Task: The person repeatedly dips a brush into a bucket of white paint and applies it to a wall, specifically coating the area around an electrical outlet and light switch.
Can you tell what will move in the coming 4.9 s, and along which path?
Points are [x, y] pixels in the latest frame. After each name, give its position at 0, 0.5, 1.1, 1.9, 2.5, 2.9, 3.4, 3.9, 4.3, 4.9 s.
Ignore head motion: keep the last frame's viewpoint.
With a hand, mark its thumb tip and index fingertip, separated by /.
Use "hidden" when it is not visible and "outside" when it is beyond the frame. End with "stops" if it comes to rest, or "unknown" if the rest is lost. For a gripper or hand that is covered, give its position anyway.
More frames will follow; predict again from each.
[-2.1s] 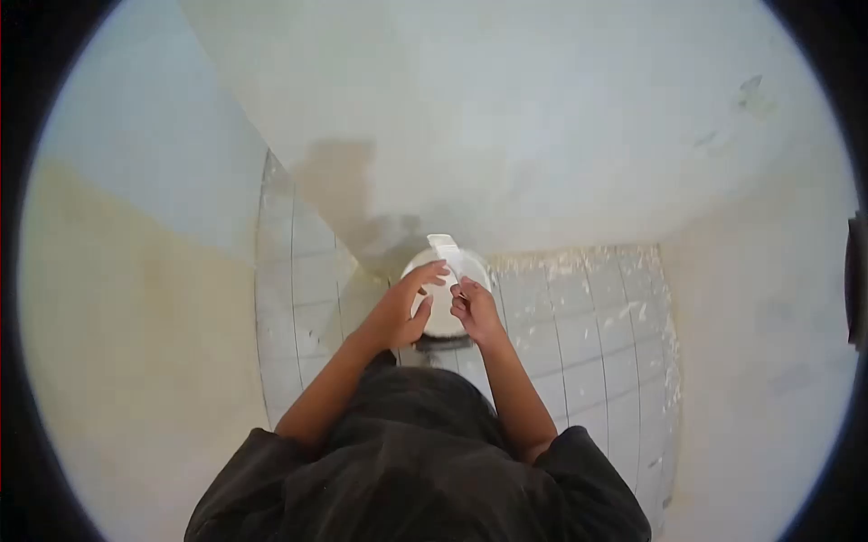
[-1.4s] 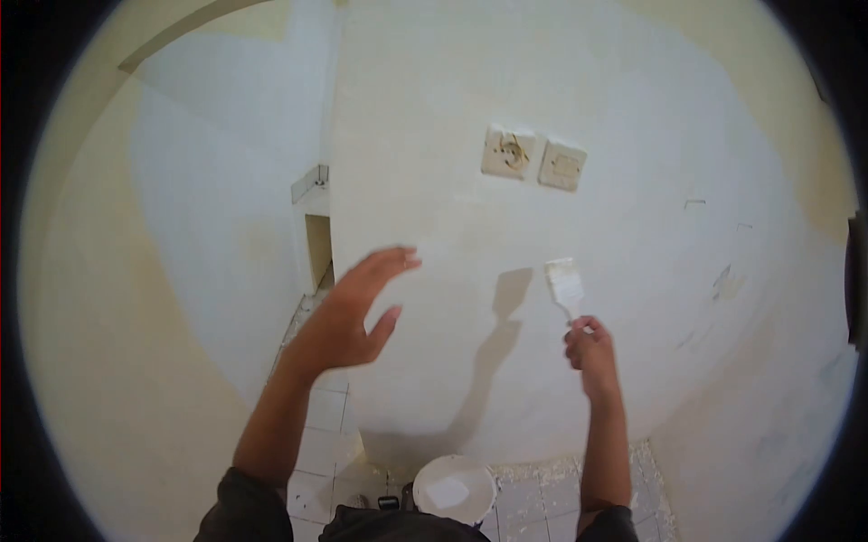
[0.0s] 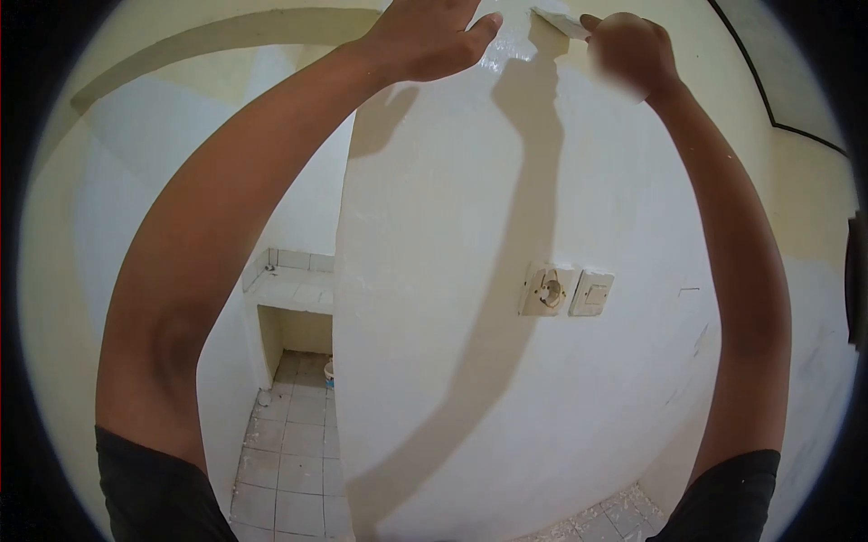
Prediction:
white paintbrush: [563, 23] [578, 50] outside [581, 56] outside [586, 73] [578, 21] [568, 32] [595, 61] [571, 20]
right hand: [597, 38]/[590, 27] [618, 35]/[622, 37] [598, 3]/[594, 1] [624, 48]/[625, 48] [611, 15]/[609, 13] [621, 80]/[629, 83] [618, 19]/[618, 18] [603, 49]/[601, 45] [636, 47]/[638, 50] [608, 41]/[599, 31]

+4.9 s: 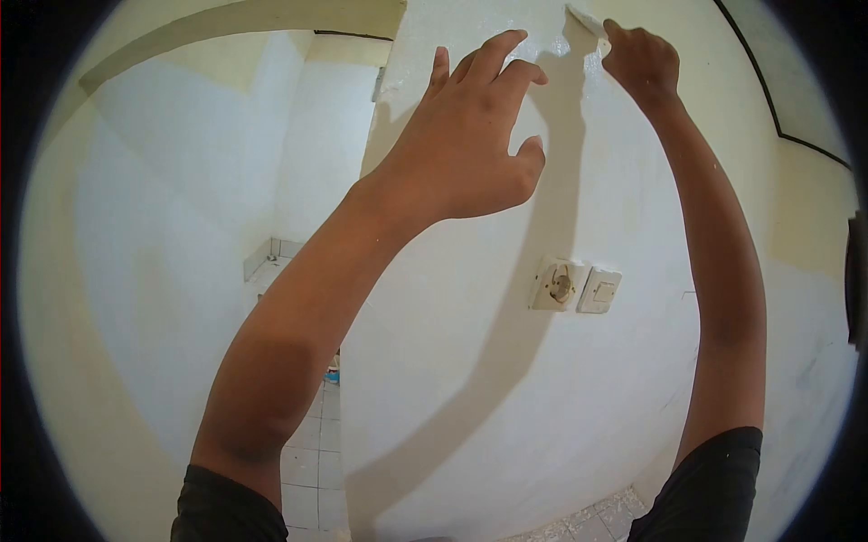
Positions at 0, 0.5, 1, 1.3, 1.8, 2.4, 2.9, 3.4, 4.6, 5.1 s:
white paintbrush: [589, 23] [616, 70] outside [587, 60] [572, 7] [607, 95] [607, 27] [616, 96] [619, 195] [630, 62]
left hand: [520, 136]/[535, 81] [551, 126]/[562, 67] [507, 128]/[516, 65] [514, 130]/[532, 69] [506, 125]/[525, 65] [547, 142]/[557, 74] [561, 166]/[572, 96] [569, 178]/[581, 104] [569, 216]/[599, 153] [555, 241]/[585, 176]
right hand: [625, 45]/[616, 35] [652, 67]/[658, 71] [620, 19]/[620, 16] [627, 60]/[634, 66] [611, 3]/[614, 5] [644, 102]/[647, 104] [645, 30]/[645, 30] [650, 115]/[650, 116] [650, 201]/[652, 206] [657, 85]/[656, 85]

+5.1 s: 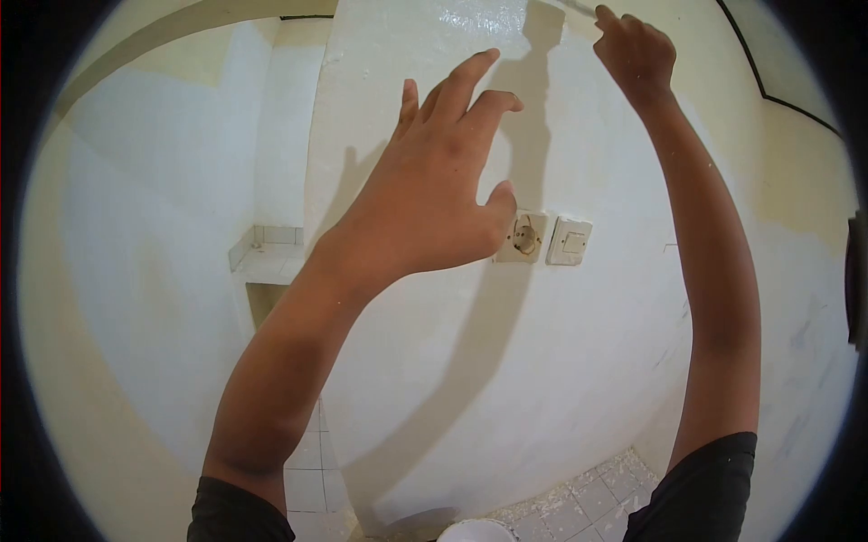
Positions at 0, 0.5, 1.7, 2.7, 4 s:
white paintbrush: [580, 8] [550, 183] [549, 175] [536, 295] outside
left hand: [491, 182]/[516, 112] [461, 191]/[487, 122] unknown
right hand: [612, 29]/[611, 29] [591, 201]/[591, 201] [588, 174]/[585, 171] [571, 317]/[577, 330] outside

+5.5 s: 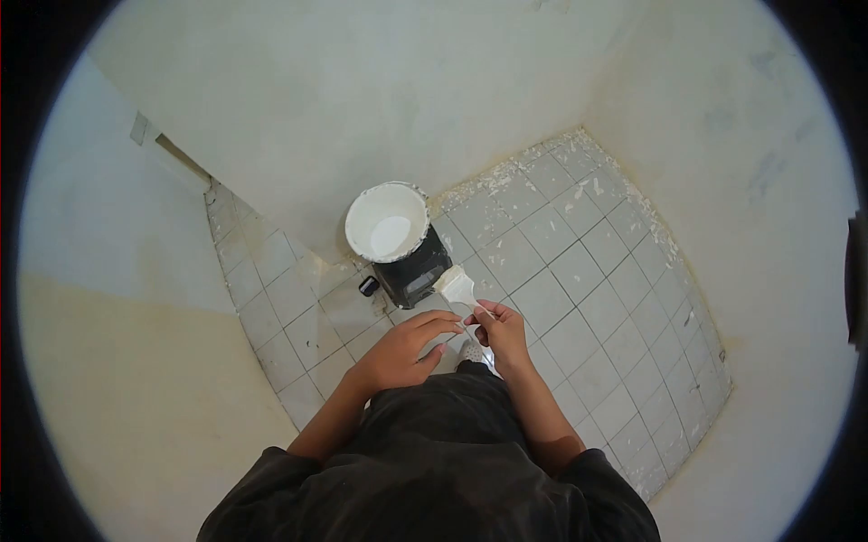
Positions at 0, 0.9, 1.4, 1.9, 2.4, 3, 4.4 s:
white paintbrush: [460, 289] [419, 210] [397, 205] [392, 221] [390, 226] [393, 211] [399, 205]
left hand: [439, 350]/[460, 332] [387, 227]/[386, 212] [362, 236]/[351, 230] [365, 198]/[357, 194] unknown
right hand: [476, 308]/[473, 303] [426, 209]/[429, 210] [394, 202]/[401, 207] [391, 219]/[393, 222] [392, 224]/[393, 225] [398, 210]/[399, 211] [405, 199]/[406, 201]

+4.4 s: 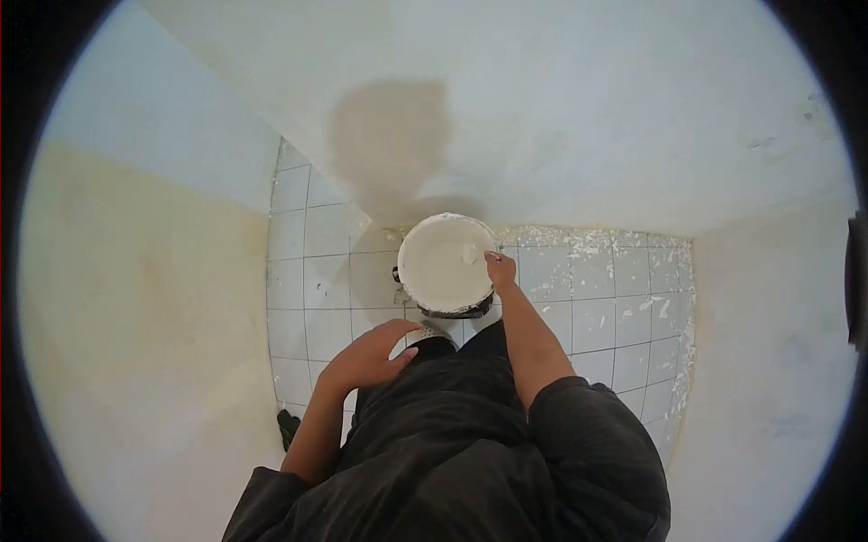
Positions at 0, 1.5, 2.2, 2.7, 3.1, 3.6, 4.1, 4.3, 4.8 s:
white paintbrush: [476, 253] [506, 268] [561, 249] [585, 244] [594, 244] [580, 260] outside hidden hidden
white paint bucket: [448, 263] [496, 262] [553, 252] [565, 250] stops
right hand: [486, 252]/[487, 252] [507, 255]/[512, 265] [561, 244]/[565, 251] [590, 240]/[591, 246] [595, 253]/[598, 250] [606, 273]/[590, 268] [742, 91]/[709, 71] unknown

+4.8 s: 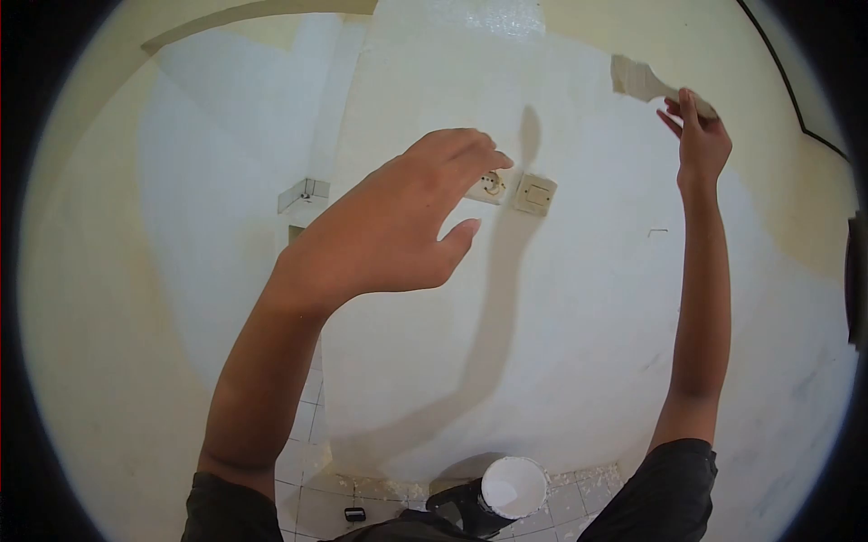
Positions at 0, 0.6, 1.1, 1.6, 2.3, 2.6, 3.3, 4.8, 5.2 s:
white paintbrush: [648, 84] outside outside [567, 28] outside outside [570, 32] [569, 55] [561, 14]
left hand: [466, 221]/[503, 164] [528, 99]/[549, 75] [520, 107]/[537, 91] [524, 128]/[539, 111] [509, 119]/[523, 104] [493, 113]/[506, 97] [507, 130]/[523, 114] [511, 147]/[527, 131] [497, 137]/[513, 122]
right hand: [682, 90]/[679, 92] outside outside [578, 21]/[575, 19] outside outside [583, 24]/[579, 20] [585, 44]/[581, 43] [582, 4]/[581, 2]

